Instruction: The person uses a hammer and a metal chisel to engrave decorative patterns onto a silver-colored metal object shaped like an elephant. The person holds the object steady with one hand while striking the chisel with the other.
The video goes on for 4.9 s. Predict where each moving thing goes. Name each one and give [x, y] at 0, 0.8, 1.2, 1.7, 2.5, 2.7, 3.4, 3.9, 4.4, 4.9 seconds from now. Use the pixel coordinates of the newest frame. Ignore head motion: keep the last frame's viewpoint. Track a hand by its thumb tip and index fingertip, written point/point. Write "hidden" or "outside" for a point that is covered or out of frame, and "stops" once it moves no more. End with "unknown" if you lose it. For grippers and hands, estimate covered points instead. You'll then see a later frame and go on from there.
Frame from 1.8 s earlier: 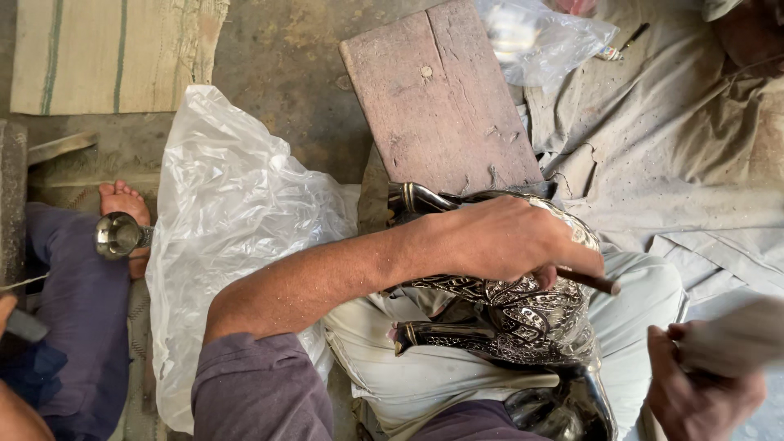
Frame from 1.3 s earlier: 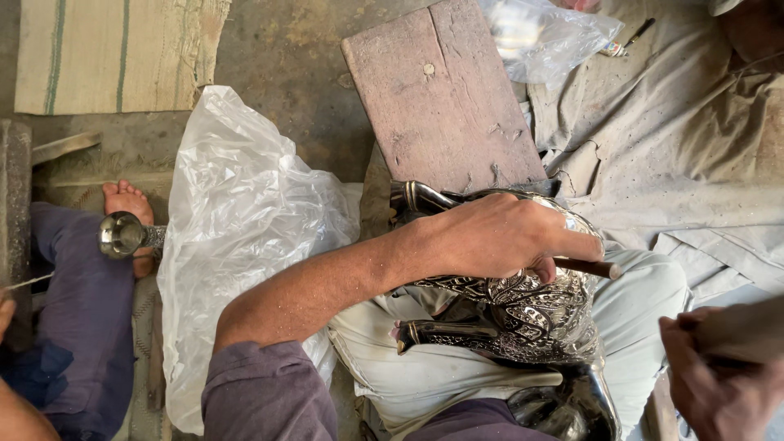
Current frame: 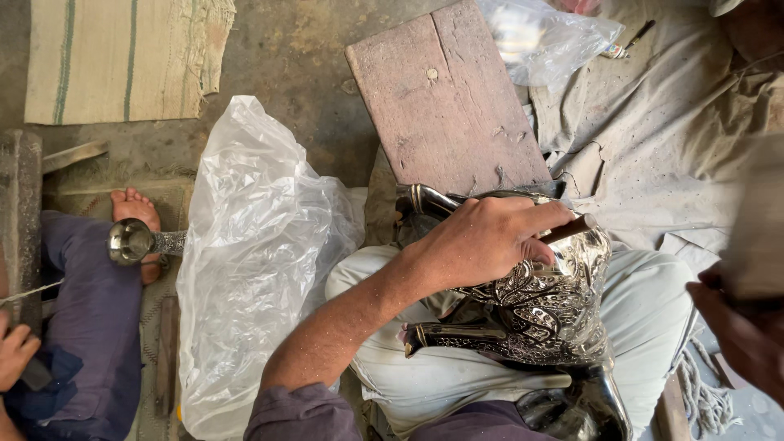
wooden mallet stick: [757, 227] [761, 193] [700, 205] [689, 242] [700, 98] [635, 79] [650, 121] [654, 149] [665, 111] [670, 134]
metal chisel: [564, 232] [552, 228] [553, 237] [525, 240] [537, 195] [537, 187] [543, 192] [549, 194] [553, 195] [558, 195]
left hand: [556, 254]/[564, 220] [545, 249]/[563, 215] [551, 257]/[566, 214] [541, 253]/[533, 241] [564, 210]/[532, 187] [561, 209]/[533, 186] [566, 214]/[538, 195] [572, 218]/[545, 197] [580, 218]/[552, 198] [579, 217]/[556, 197]
right hand: [704, 316]/[713, 302] [689, 270]/[703, 262] [687, 289]/[704, 275] [690, 296]/[723, 261] outside [759, 156]/[747, 111] [768, 147]/[742, 104] [779, 169]/[766, 146] [775, 171]/[770, 133] [783, 169]/[770, 125]

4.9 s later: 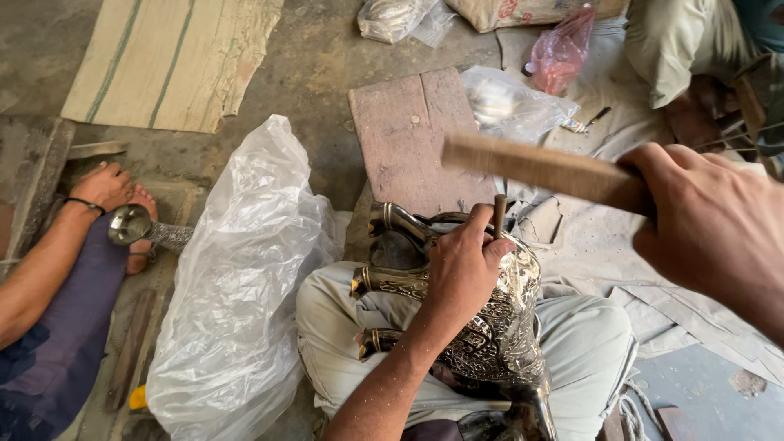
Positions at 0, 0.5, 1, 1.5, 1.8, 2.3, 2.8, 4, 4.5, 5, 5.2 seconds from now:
wooden mallet stick: [582, 179] [555, 170] [617, 204] [614, 205] [593, 193] [602, 210] [606, 225] [481, 245] [488, 270] [480, 267] [479, 269]
metal chisel: [499, 219] [488, 228] [497, 228] [503, 234] [501, 233] [511, 236] [509, 244] hidden hidden hidden hidden
left hand: [513, 239]/[497, 222] [508, 248]/[488, 235] [516, 243]/[498, 232] [521, 250]/[499, 237] [522, 250]/[500, 235] [526, 254]/[512, 237] [527, 256]/[509, 249] [472, 267]/[466, 261] [471, 280]/[471, 292] [478, 282]/[479, 285] [482, 281]/[483, 286]
right hand: [659, 211]/[649, 177] [652, 221]/[632, 194] [674, 217]/[653, 195] [666, 220]/[652, 199] [677, 224]/[654, 207] [681, 240]/[660, 203] [674, 253]/[660, 203] [531, 243]/[488, 203] [525, 261]/[508, 239] [525, 254]/[492, 220] [531, 255]/[501, 220]

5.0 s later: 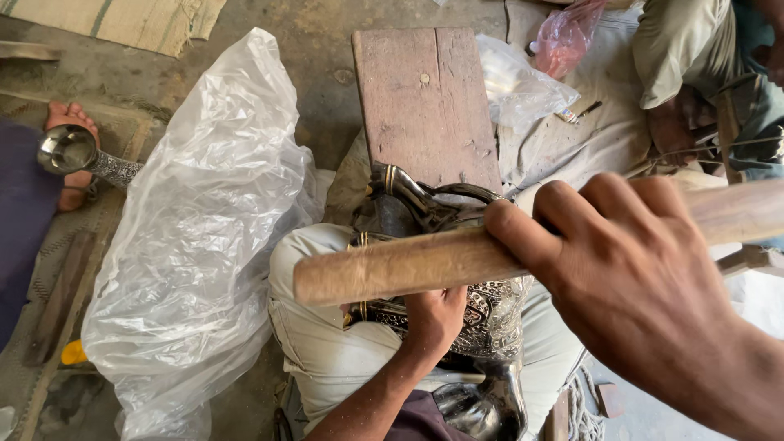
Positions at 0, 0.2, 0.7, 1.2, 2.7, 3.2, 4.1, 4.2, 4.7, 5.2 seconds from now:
wooden mallet stick: [502, 251] [501, 253] [494, 261] [491, 286] [523, 348] [689, 254] [660, 251] [606, 260] [593, 246] [618, 253]
metal chisel: hidden hidden hidden [458, 257] [471, 270] [418, 199] [570, 227] [571, 228] [561, 224] [558, 226]
left hand: [467, 267]/[467, 270] [470, 266]/[469, 271] [469, 265]/[461, 254] [483, 262]/[472, 248] [499, 265]/[488, 264] [434, 204]/[411, 191] [561, 249]/[568, 215] [563, 251]/[573, 216] [552, 251]/[568, 213] [549, 252]/[555, 220]
right hand: [556, 244]/[525, 203] [563, 246]/[536, 204] [595, 252]/[586, 221] [604, 275]/[597, 251] [623, 298]/[630, 262] [640, 341]/[661, 349] [607, 311]/[626, 299] [610, 307]/[631, 285] [589, 310]/[597, 291] [579, 299]/[588, 284]

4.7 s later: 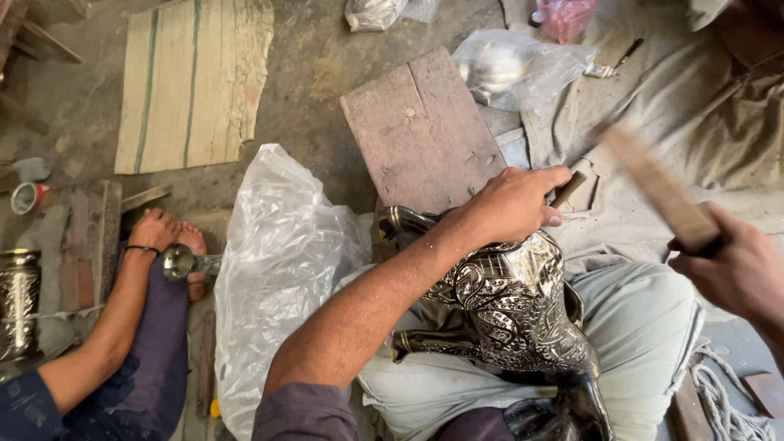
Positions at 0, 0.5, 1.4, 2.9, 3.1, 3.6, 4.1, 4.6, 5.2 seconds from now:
wooden mallet stick: [662, 190] [706, 187] [642, 208] [688, 222] [686, 227] [692, 237] [670, 241] [694, 248] [660, 250]
metal chisel: [566, 191] [567, 194] [565, 202] [558, 206] [562, 209] [559, 213] [560, 221] [559, 224] [558, 228]
left hand: [565, 223]/[572, 177] [565, 224]/[564, 187] [554, 227]/[549, 201] [543, 232]/[563, 202] [544, 235]/[564, 210] [543, 241]/[566, 211] [541, 247]/[569, 209] stops
right hand: [679, 268]/[687, 242] [667, 257]/[676, 235] [647, 281]/[654, 267] [626, 277]/[638, 268] [622, 279]/[634, 272] [629, 287]/[644, 277] [638, 289]/[654, 274] [642, 290]/[658, 283] [645, 288]/[659, 283]

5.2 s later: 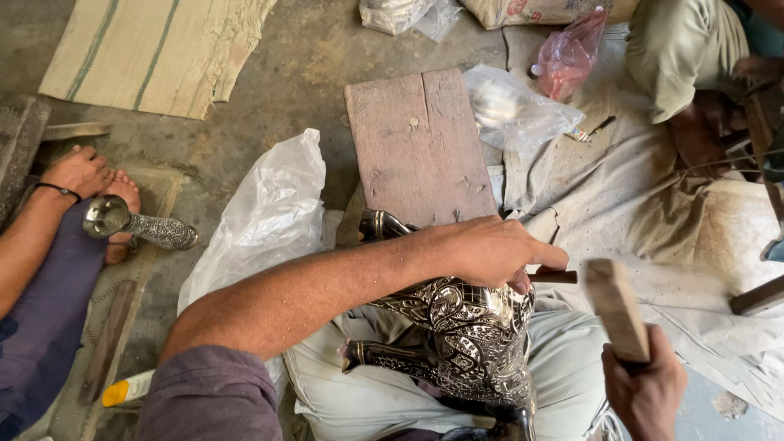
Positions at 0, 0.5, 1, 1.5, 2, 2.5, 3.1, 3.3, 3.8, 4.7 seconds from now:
wooden mallet stick: [617, 312] [690, 313] [651, 305] [700, 310] [683, 311] [704, 302] [704, 296] [704, 294] [629, 274] [636, 254]
metal chisel: [551, 277] [552, 269] [549, 270] [544, 269] [542, 275] [538, 263] [530, 258] [528, 256] [525, 253] [508, 254]
left hand: [526, 291]/[563, 263] [528, 286]/[564, 262] [526, 286]/[564, 259] [522, 281]/[560, 262] [514, 280]/[556, 264] [513, 276]/[552, 256] [504, 270]/[519, 256] [498, 267]/[524, 253] [509, 272]/[521, 249] [506, 276]/[502, 255]
right hand: [599, 344]/[611, 341] [606, 340]/[624, 335] [629, 341]/[646, 333] [628, 334]/[645, 330] [636, 331]/[655, 326] [630, 333]/[645, 330] [638, 331]/[650, 324] [646, 334]/[654, 323] [647, 330]/[658, 311] [635, 315]/[646, 293]

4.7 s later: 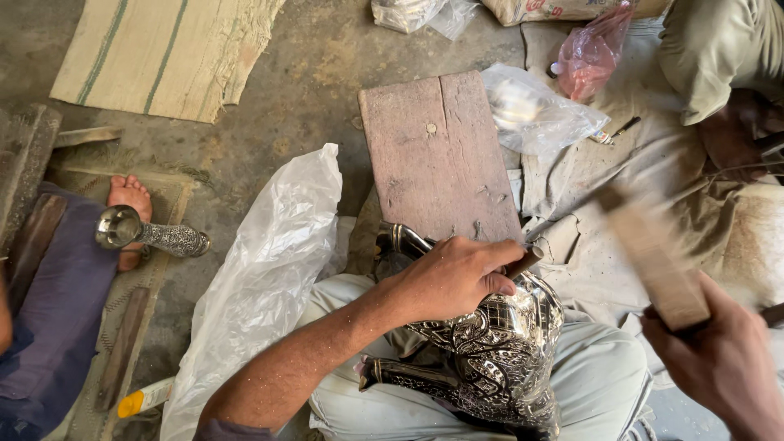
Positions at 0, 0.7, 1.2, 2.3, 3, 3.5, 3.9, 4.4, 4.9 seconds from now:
wooden mallet stick: [655, 261] [699, 300] [708, 276] [550, 268] [569, 212] [554, 268] [548, 264] [541, 282] [538, 264]
metal chisel: [522, 263] [485, 251] [479, 269] [479, 284] [476, 283] [476, 290] [476, 294] [473, 304] [471, 307]
left hand: [520, 287]/[516, 264] [492, 276]/[491, 248] [487, 293]/[476, 266] [486, 298]/[478, 278] [486, 302]/[475, 273] [487, 305]/[478, 284] [486, 311]/[480, 284] [483, 315]/[472, 297] [481, 323]/[471, 305]
right hand: [652, 325]/[664, 302] [627, 356]/[649, 356] [640, 369]/[675, 348] [617, 318]/[619, 276] [626, 309]/[625, 270] [638, 311]/[628, 273] [633, 319]/[623, 281] [623, 324]/[614, 293] [613, 322]/[607, 282]

